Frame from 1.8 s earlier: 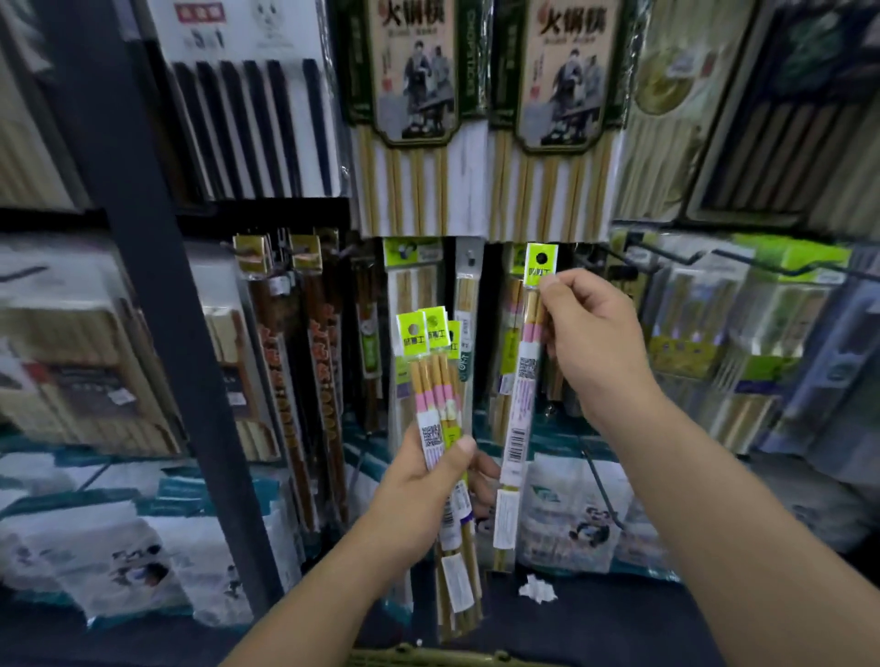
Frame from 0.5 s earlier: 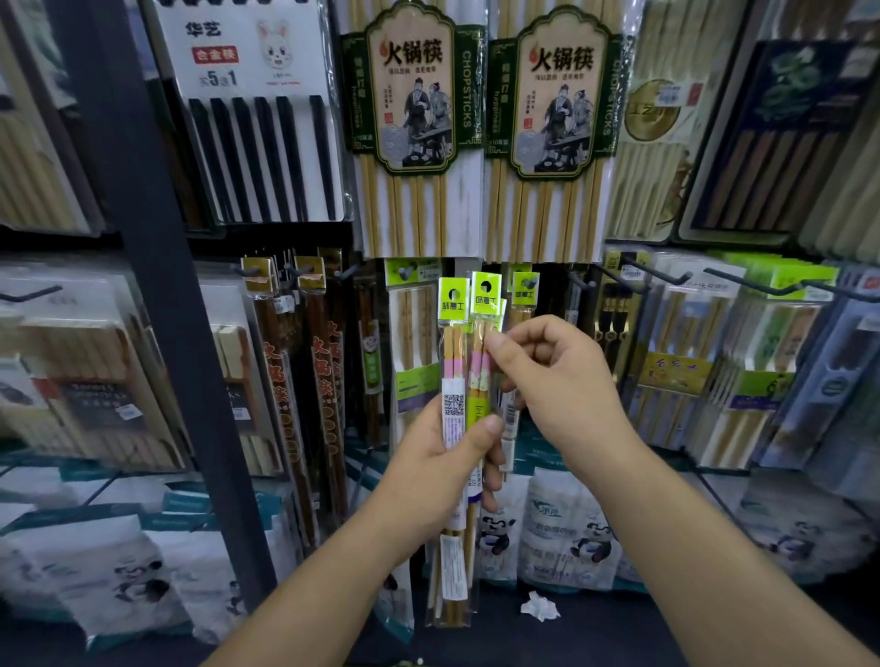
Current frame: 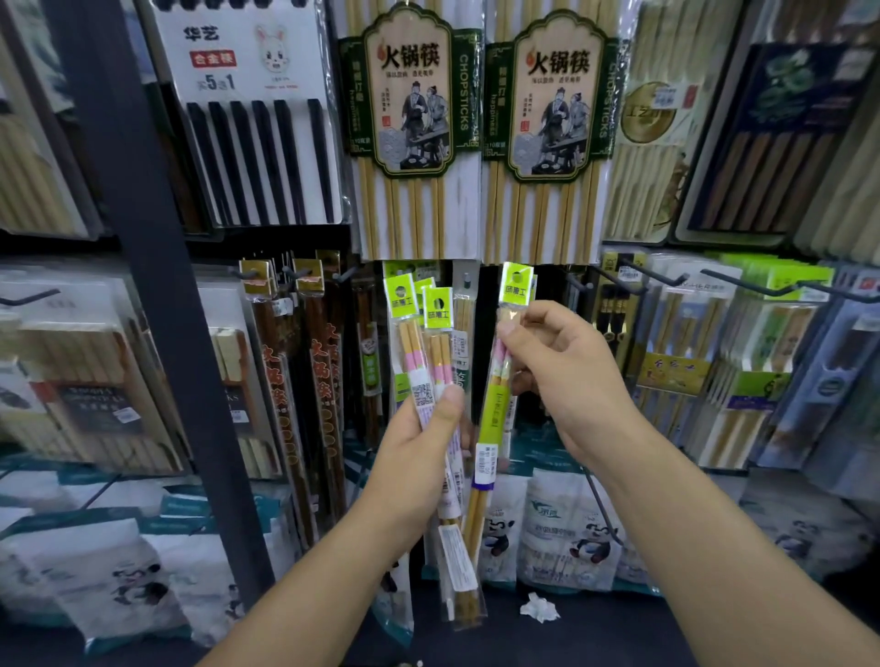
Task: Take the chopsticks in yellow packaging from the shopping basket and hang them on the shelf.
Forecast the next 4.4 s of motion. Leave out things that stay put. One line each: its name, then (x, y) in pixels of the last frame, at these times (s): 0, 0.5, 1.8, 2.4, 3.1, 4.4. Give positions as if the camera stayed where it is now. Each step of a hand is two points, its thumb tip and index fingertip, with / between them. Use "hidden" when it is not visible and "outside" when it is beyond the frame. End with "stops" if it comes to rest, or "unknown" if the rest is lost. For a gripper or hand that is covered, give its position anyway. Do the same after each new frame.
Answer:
chopstick pack with yellow-green tag: (491, 419) (533, 429) hidden hidden hidden hidden
chopstick pack with yellow-green tag: (432, 440) (440, 430) (522, 425) (514, 409) hidden hidden
chopstick pack with yellow-green tag: hidden hidden (442, 446) (473, 430) (524, 421) (511, 399)
chopstick pack with yellow-green tag: hidden hidden hidden (455, 430) (458, 446) (535, 419)
chopstick pack with yellow-green tag: (445, 447) (451, 443) (446, 446) (455, 440) (456, 439) (454, 430)
left hand: (456, 389)/(475, 413) (471, 393)/(473, 422) (446, 371)/(468, 422) (486, 388)/(495, 402) (485, 397)/(489, 423) (458, 385)/(481, 412)
right hand: (502, 324)/(499, 330) (537, 295)/(519, 331) (537, 300)/(522, 324) (521, 314)/(509, 339) (535, 296)/(519, 325) (535, 286)/(517, 326)

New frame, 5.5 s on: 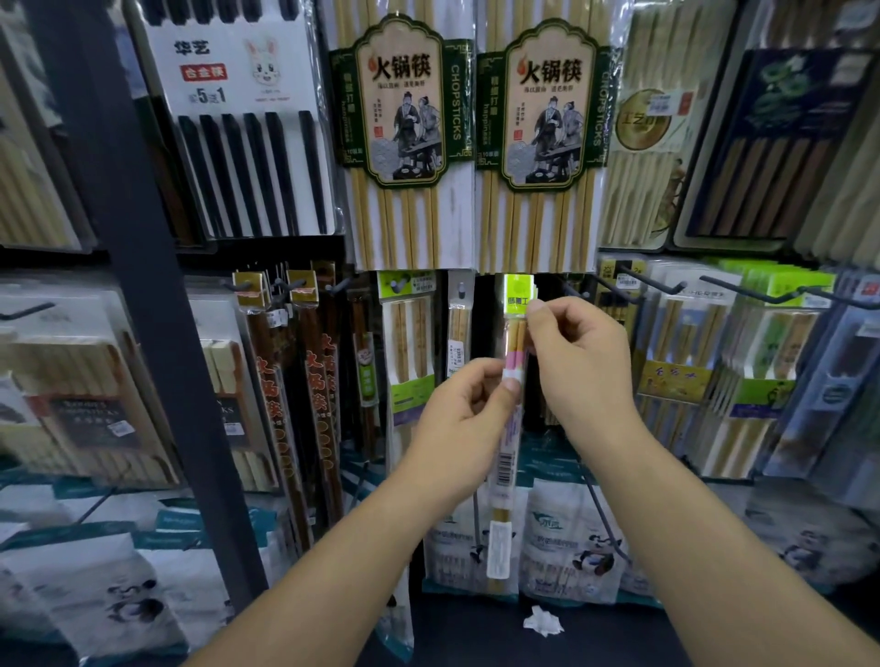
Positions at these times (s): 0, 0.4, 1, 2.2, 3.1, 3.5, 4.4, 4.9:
chopstick pack with yellow-green tag: (509, 424) (514, 420) (514, 392) hidden hidden hidden hidden hidden
left hand: (515, 379)/(525, 374) (522, 386)/(525, 373) (520, 337)/(520, 327) outside outside outside outside outside
right hand: (534, 300)/(522, 330) (538, 305)/(528, 335) (523, 353)/(527, 320) outside outside outside outside outside

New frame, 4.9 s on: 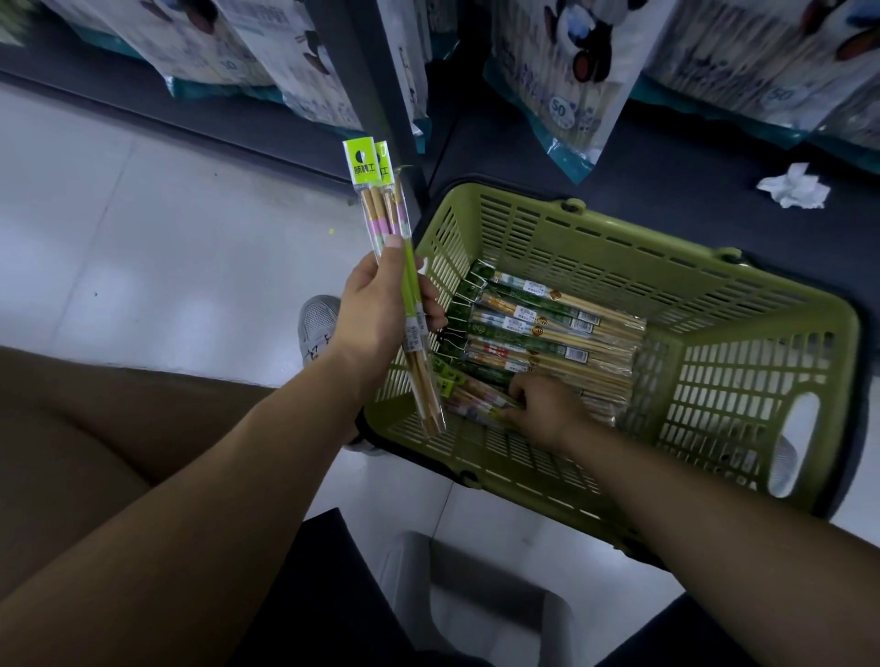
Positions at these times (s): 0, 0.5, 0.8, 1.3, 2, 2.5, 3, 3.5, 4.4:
chopstick pack with yellow-green tag: (401, 292) (431, 321) (475, 341) (437, 324) (390, 315) stops
left hand: (396, 237)/(419, 268) (431, 264)/(439, 290) (499, 271)/(492, 275) (446, 249)/(440, 266) (420, 264)/(414, 265) stops
right hand: (502, 409)/(512, 401) (538, 354)/(548, 347) (490, 319)/(496, 310) (518, 302)/(515, 302) (489, 421)/(494, 410) (500, 427)/(490, 423) (500, 429)/(492, 427) (501, 431)/(490, 415) (500, 433)/(496, 420)

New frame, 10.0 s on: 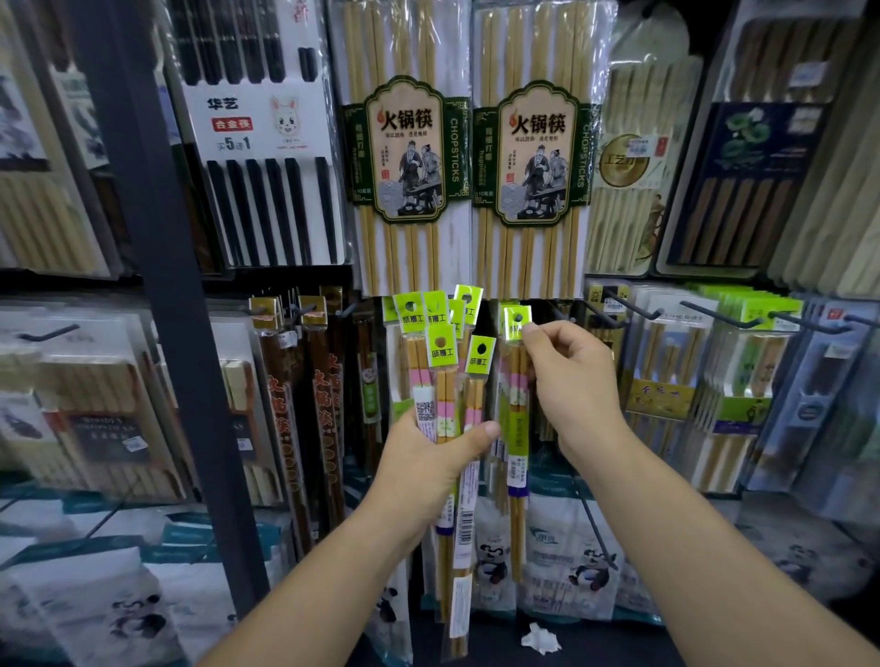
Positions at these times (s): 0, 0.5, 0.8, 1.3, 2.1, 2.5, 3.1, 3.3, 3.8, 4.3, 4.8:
chopstick pack with yellow-green tag: (517, 443) (512, 418) (512, 418) hidden hidden hidden hidden hidden hidden hidden hidden
chopstick pack with yellow-green tag: (467, 492) (475, 493) (485, 495) (518, 433) (502, 430) hidden hidden hidden hidden hidden hidden
chopstick pack with yellow-green tag: hidden hidden hidden (464, 433) (477, 430) (509, 443) (500, 413) (500, 413) hidden hidden hidden
chopstick pack with yellow-green tag: hidden hidden hidden hidden hidden hidden (462, 457) (473, 459) (504, 451) (510, 443) (506, 423)
left hand: (495, 421)/(483, 412) (504, 422)/(485, 402) (505, 429)/(492, 404) (472, 406)/(480, 409) (480, 411)/(476, 405) (478, 410)/(482, 401) (464, 409)/(460, 400) (474, 411)/(476, 400) (479, 423)/(484, 421) (475, 426)/(477, 419) (488, 431)/(484, 422)
right hand: (529, 322)/(517, 349) (529, 337)/(523, 359) (493, 358)/(489, 374) (531, 318)/(523, 348) (521, 336)/(508, 344) (529, 324)/(515, 347) (532, 342)/(525, 360) (509, 345)/(498, 362) (521, 334)/(507, 357) (528, 327)/(517, 355) (526, 341)/(523, 364)

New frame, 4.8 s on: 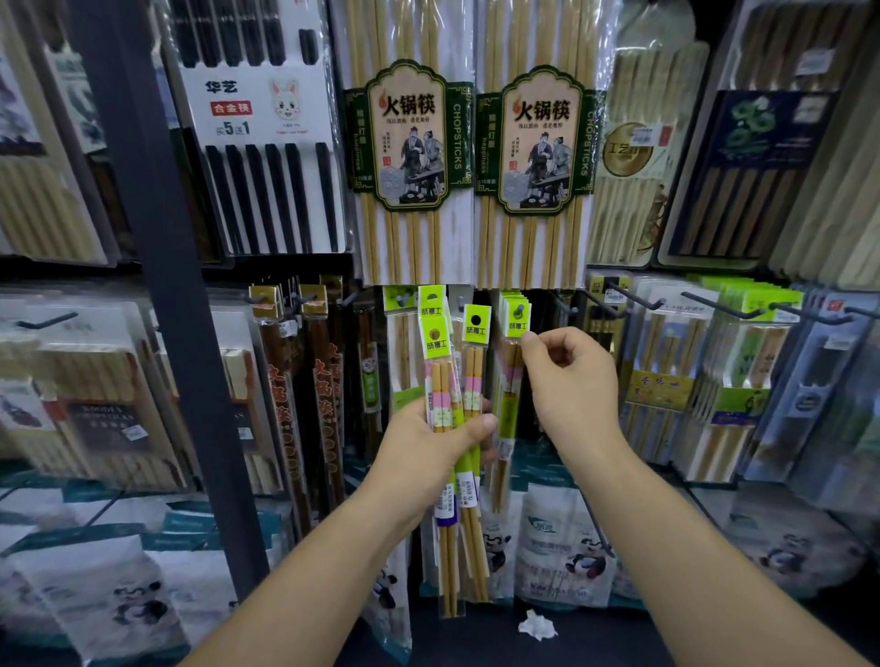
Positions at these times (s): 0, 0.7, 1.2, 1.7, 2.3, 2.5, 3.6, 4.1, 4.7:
chopstick pack with yellow-green tag: (469, 454) (509, 435) (521, 423) (508, 422) hidden hidden hidden hidden hidden
chopstick pack with yellow-green tag: hidden (456, 449) (445, 451) (477, 456) (525, 443) (524, 433) (515, 425) (515, 425) hidden
chopstick pack with yellow-green tag: (444, 468) (441, 470) (439, 472) (455, 474) (445, 481) (453, 481) (500, 451) (529, 441) (513, 421)
chopstick pack with yellow-green tag: (441, 447) (439, 449) (438, 451) (456, 452) (444, 449) (445, 447) (459, 442) (450, 451) (471, 442)
left hand: (489, 420)/(485, 412) (472, 412)/(478, 402) (463, 392)/(478, 391) (492, 419)/(501, 432) (466, 379)/(472, 421) (464, 396)/(470, 406) (479, 406)/(502, 413) (462, 394)/(468, 423) (482, 399)/(488, 411)
right hand: (527, 331)/(524, 353) (526, 313)/(513, 344) (526, 318)/(523, 346) (479, 351)/(482, 354) (535, 319)/(515, 345) (528, 311)/(510, 341) (522, 331)/(509, 354) (532, 310)/(527, 348) (540, 325)/(529, 347)

